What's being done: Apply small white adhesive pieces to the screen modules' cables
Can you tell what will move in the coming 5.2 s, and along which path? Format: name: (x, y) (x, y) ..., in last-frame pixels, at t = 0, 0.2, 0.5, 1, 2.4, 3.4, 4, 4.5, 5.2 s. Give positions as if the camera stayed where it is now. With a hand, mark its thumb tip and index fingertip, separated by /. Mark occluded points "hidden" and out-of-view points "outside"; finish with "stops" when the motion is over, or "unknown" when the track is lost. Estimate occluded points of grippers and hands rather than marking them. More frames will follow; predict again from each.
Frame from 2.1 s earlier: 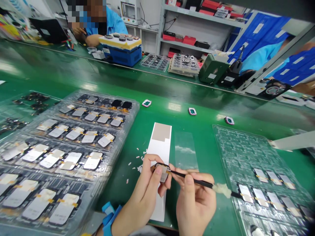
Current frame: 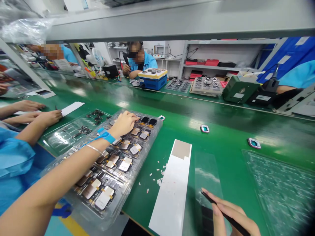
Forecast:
black tweezers with taped grip: hidden (229, 220) (231, 222) (242, 227) (190, 216) (192, 216) (197, 208) (212, 211) (207, 212)
screen module with flex cable: (145, 120) (145, 120) (145, 120) hidden (176, 189) (173, 188) (169, 186) (175, 197) (176, 196)
left hand: (138, 123)/(138, 119) (137, 123)/(139, 118) (146, 118)/(145, 115) (151, 120)/(153, 116) unknown

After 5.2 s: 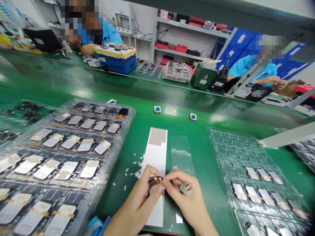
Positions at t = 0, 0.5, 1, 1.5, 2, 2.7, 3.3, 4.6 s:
black tweezers with taped grip: (183, 187) (181, 188) (193, 147) (176, 139) (174, 140) (201, 184) (201, 186) (204, 188)
screen module with flex cable: (155, 184) (155, 183) (154, 180) (154, 167) (154, 165) (160, 173) (161, 172) (155, 180)
white adhesive backing sheet: (155, 167) (155, 167) (155, 167) (159, 173) (159, 173) (155, 172) stops
left hand: (160, 182)/(161, 185) (160, 180)/(159, 185) (159, 179)/(158, 180) (157, 170)/(160, 165) (156, 167)/(160, 161) (157, 163)/(161, 166) (159, 165)/(164, 170) (156, 174)/(157, 183)
right hand: (163, 180)/(162, 186) (163, 180)/(163, 186) (187, 142)/(177, 150) (165, 138)/(169, 140) (165, 139)/(168, 140) (186, 174)/(191, 178) (186, 177)/(191, 181) (192, 179)/(200, 182)

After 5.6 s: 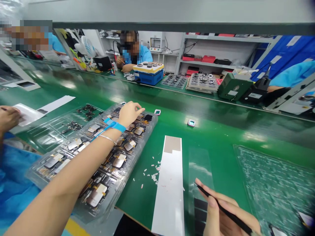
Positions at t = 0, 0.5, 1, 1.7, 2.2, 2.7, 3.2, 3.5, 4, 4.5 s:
black tweezers with taped grip: (230, 215) (235, 217) (212, 218) (181, 211) (193, 183) (197, 182) (193, 182) (193, 182) (193, 188) (191, 178)
screen module with flex cable: (148, 117) (149, 137) (149, 174) (165, 181) (161, 176) (162, 180) (166, 184) stops
left hand: (144, 111)/(141, 110) (155, 116)/(153, 111) (148, 175)/(150, 176) (171, 181)/(174, 185) (166, 175)/(166, 179) (168, 177)/(167, 179) (171, 182)/(168, 185) (171, 182)/(168, 185) (171, 181)/(169, 184) (170, 179)/(167, 182)
right hand: (207, 195)/(219, 202) (210, 196)/(222, 205) (199, 203)/(188, 201) (180, 184)/(173, 177) (180, 174)/(180, 180) (177, 178)/(173, 176) (174, 180)/(174, 188) (174, 180)/(174, 188) (173, 182)/(172, 186) (181, 173)/(175, 181)

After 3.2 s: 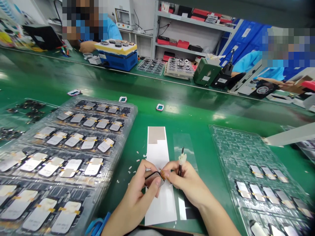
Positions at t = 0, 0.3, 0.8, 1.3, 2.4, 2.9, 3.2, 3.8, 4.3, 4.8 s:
black tweezers with taped grip: (181, 168) (181, 169) (181, 173) (178, 164) (172, 135) (172, 136) (172, 134) (172, 136) (207, 163) (199, 172)
screen module with flex cable: (154, 178) (154, 178) (154, 178) (154, 175) (156, 164) (156, 164) (157, 164) (150, 151) (153, 163) (161, 170)
white adhesive backing sheet: (159, 167) (159, 167) (159, 167) (159, 167) (158, 170) (160, 173) (161, 170) (168, 168) (165, 166) (165, 166)
left hand: (159, 176)/(156, 178) (159, 174)/(156, 177) (158, 174)/(157, 176) (158, 171)/(155, 174) (157, 166)/(160, 168) (157, 166)/(160, 167) (157, 165)/(160, 167) (151, 152)/(152, 155) (152, 154)/(154, 156) (159, 163)/(164, 165)
right hand: (162, 172)/(162, 179) (162, 172)/(163, 179) (161, 173)/(161, 177) (168, 162)/(163, 171) (163, 134)/(166, 136) (163, 135)/(166, 137) (162, 133)/(165, 135) (164, 137)/(168, 136) (193, 155)/(197, 155) (188, 168)/(190, 168)

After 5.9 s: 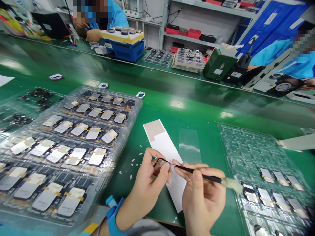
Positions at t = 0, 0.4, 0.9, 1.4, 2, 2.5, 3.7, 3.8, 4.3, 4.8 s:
black tweezers with taped grip: (208, 177) (217, 177) (219, 191) (218, 193) (216, 194) (215, 193) (206, 198) (222, 192) (231, 186) (230, 186)
screen module with flex cable: (162, 167) (152, 235) (123, 101) (129, 103) stops
screen module with flex cable: (70, 202) (70, 202) (70, 202) (70, 202) (70, 202) (70, 202) outside outside (183, 212) (195, 197)
white adhesive backing sheet: (166, 159) (166, 159) (166, 159) (166, 159) (166, 159) (166, 159) (162, 168) (150, 160) stops
left hand: (166, 161)/(163, 164) (158, 225)/(155, 225) (128, 93)/(125, 96) (127, 99)/(128, 99) (92, 100)/(94, 82) outside outside outside (178, 214)/(189, 210) (195, 197)/(200, 200)
right hand: (198, 170)/(202, 173) (203, 168)/(208, 171) (197, 175)/(207, 182) (195, 177)/(207, 183) (194, 178)/(207, 185) (191, 178)/(204, 186) (194, 195)/(183, 190) (210, 186)/(199, 182) (216, 183)/(220, 182) (214, 184)/(218, 182)

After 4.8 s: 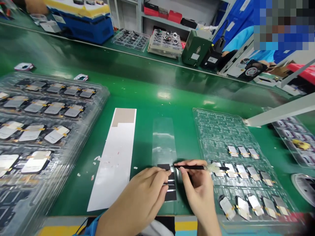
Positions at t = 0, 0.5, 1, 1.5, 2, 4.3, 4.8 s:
black tweezers with taped grip: (198, 167) (201, 168) (204, 180) (193, 188) (192, 187) hidden hidden
screen module with flex cable: (165, 184) (166, 181) (160, 168) (153, 166) (153, 167) hidden hidden
left hand: (164, 184)/(170, 186) (163, 184)/(170, 184) (155, 171)/(155, 175) (153, 169)/(162, 149) (151, 170)/(159, 147) outside outside
right hand: (184, 168)/(187, 165) (189, 167)/(196, 165) (189, 174)/(196, 175) (173, 176)/(184, 183) (171, 174)/(183, 179) unknown

